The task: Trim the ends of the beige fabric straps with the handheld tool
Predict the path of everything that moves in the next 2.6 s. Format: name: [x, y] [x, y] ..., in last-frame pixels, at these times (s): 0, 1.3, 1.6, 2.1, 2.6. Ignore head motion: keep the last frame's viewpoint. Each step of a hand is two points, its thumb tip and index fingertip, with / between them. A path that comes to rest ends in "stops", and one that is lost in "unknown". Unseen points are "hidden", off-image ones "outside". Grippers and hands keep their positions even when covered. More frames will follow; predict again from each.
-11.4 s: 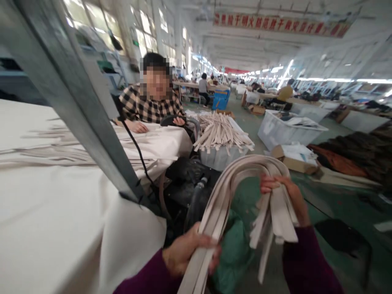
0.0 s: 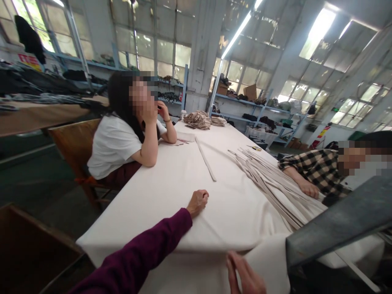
single beige fabric strap: [205, 159] [199, 175] [198, 174] [201, 174] [202, 171]
left hand: [207, 196]/[211, 200] [209, 187]/[211, 188] [212, 188]/[213, 191] [214, 192]/[214, 196] [213, 190]/[214, 196]

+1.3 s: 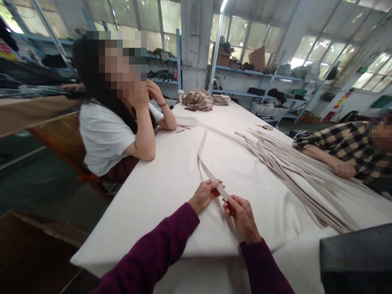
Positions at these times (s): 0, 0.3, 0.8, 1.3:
single beige fabric strap: [206, 171] [205, 170] [208, 170] [210, 163]
left hand: [220, 182]/[221, 183] [223, 184]/[224, 187] [226, 188]/[226, 191] [224, 185]/[226, 191]
right hand: [228, 196]/[225, 201] [228, 195]/[223, 201] [233, 195]/[232, 207] [244, 187]/[248, 187]

